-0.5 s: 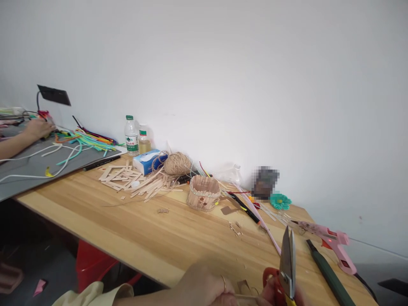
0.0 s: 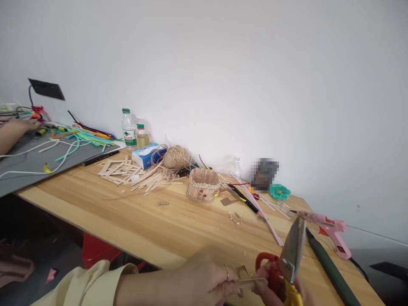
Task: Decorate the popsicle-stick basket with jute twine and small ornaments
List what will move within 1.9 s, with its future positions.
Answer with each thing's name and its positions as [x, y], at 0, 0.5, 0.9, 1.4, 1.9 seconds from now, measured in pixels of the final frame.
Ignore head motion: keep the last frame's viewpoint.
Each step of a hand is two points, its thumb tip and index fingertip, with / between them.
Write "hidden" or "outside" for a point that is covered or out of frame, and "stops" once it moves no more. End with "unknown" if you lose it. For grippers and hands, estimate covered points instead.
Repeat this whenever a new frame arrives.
popsicle-stick basket: [203, 185] [207, 184] [210, 194] [198, 186] [205, 192]
red and yellow scissors: hidden [295, 264] [286, 259] [284, 260] [281, 258]
wooden popsicle stick: [247, 281] [245, 267] [240, 263] stops
left hand: [232, 286]/outside [213, 195]/[215, 187] [213, 192]/[210, 189] [192, 187]/[194, 181] [199, 193]/[206, 195]

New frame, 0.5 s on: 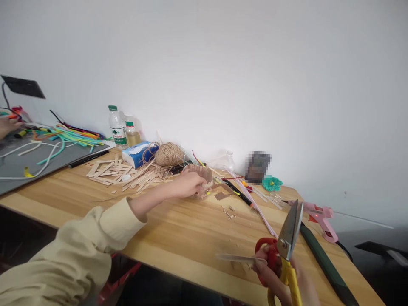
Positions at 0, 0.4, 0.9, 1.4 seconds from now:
popsicle-stick basket: [200, 180] [203, 189] [191, 182] [199, 188]
red and yellow scissors: [284, 252] [277, 248] [275, 250] [272, 248]
left hand: [207, 190]/[209, 182] [205, 187]/[204, 185] [185, 183]/[187, 177] [192, 189]/[199, 191]
right hand: [253, 253]/[265, 265] [247, 257]/[257, 255] [249, 257]/[258, 253] [247, 251]/[256, 250]

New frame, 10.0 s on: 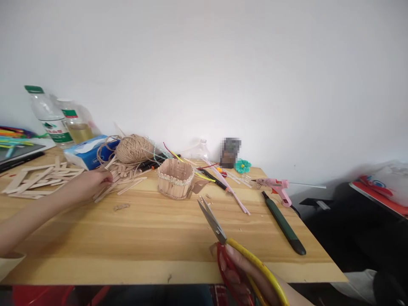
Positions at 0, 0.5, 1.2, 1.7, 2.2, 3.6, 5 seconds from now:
red and yellow scissors: [222, 241] [221, 237] [224, 232] [222, 229] [224, 222] [225, 196] hidden
small wooden stick piece: hidden hidden [206, 252] [205, 246] [202, 240] [198, 221] hidden
right hand: [225, 242]/[228, 272] [226, 242]/[224, 269] [206, 253]/[208, 242] [200, 251]/[207, 242] [201, 243]/[210, 238] [214, 208]/[219, 211] [221, 166]/[230, 161]

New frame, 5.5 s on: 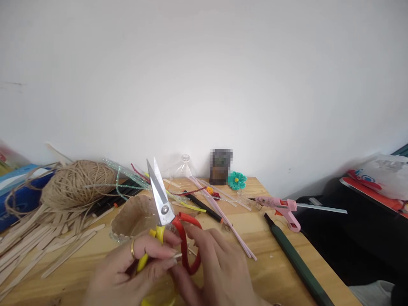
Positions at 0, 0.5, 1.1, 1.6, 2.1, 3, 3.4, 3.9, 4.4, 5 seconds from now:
red and yellow scissors: [166, 217] [187, 211] [194, 235] [193, 230] [194, 235] [203, 226] [227, 225] [231, 222] [229, 213] [230, 213]
small wooden stick piece: [177, 256] [176, 251] [172, 233] [167, 221] [161, 212] [152, 212] hidden hidden hidden hidden
left hand: [172, 256]/[169, 257] [174, 253]/[169, 257] [173, 231]/[171, 232] [169, 218]/[166, 218] [165, 205]/[162, 211] [153, 208]/[147, 215] [142, 295]/[148, 296] [177, 257]/[188, 249] [180, 245]/[188, 249] [187, 242]/[192, 247]
right hand: [180, 257]/[182, 235] [184, 233]/[191, 216] [179, 262]/[190, 242] [181, 255]/[190, 254] [181, 267]/[185, 259] [196, 254]/[194, 251] [234, 249]/[217, 256] [239, 241]/[219, 247] [233, 227]/[219, 236] [233, 230]/[218, 238]

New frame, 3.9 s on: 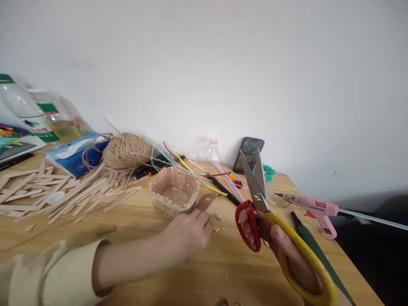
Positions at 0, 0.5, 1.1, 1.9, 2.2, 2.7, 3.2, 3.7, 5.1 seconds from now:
red and yellow scissors: [261, 204] [259, 196] [261, 196] [226, 214] [226, 216] [224, 215] [226, 217] [225, 216] [223, 221]
left hand: [198, 226]/[208, 223] [202, 218]/[208, 223] [209, 216]/[212, 222] [218, 192]/[211, 188] [217, 192]/[210, 192] [215, 191]/[210, 190] [214, 190]/[211, 193] [213, 193]/[207, 195] [216, 197]/[209, 200]
right hand: [270, 220]/[245, 225] [264, 208]/[244, 216] [264, 211]/[243, 217] [221, 235]/[214, 232] [217, 235]/[213, 229] [213, 235]/[212, 232] [217, 241]/[210, 232] [216, 240]/[212, 232] [222, 243]/[216, 236]

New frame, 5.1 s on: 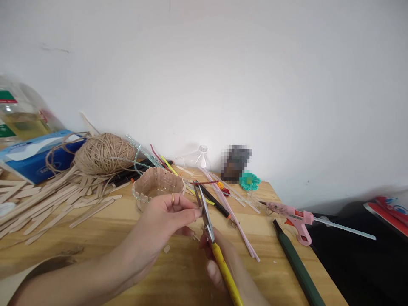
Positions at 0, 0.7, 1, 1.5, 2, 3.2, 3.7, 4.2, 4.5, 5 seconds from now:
small wooden stick piece: [201, 211] [201, 212] [199, 210] [199, 210] [199, 211] [201, 210] [200, 208] [201, 204] [200, 204] [197, 203]
left hand: [205, 212]/[197, 215] [205, 210]/[196, 210] [202, 210]/[197, 206] [203, 211]/[197, 207] [200, 211]/[199, 205] [205, 211]/[200, 205] [204, 205]/[198, 206] [204, 205]/[198, 205] [203, 204]/[198, 204] [200, 205]/[194, 206]
right hand: [209, 264]/[202, 251] [202, 257]/[204, 255] [201, 258]/[203, 255] [198, 254]/[204, 254] [201, 251]/[206, 252] [196, 249]/[205, 251] [205, 250]/[207, 251] [205, 249]/[207, 252] [203, 254]/[201, 249] [204, 256]/[202, 250]

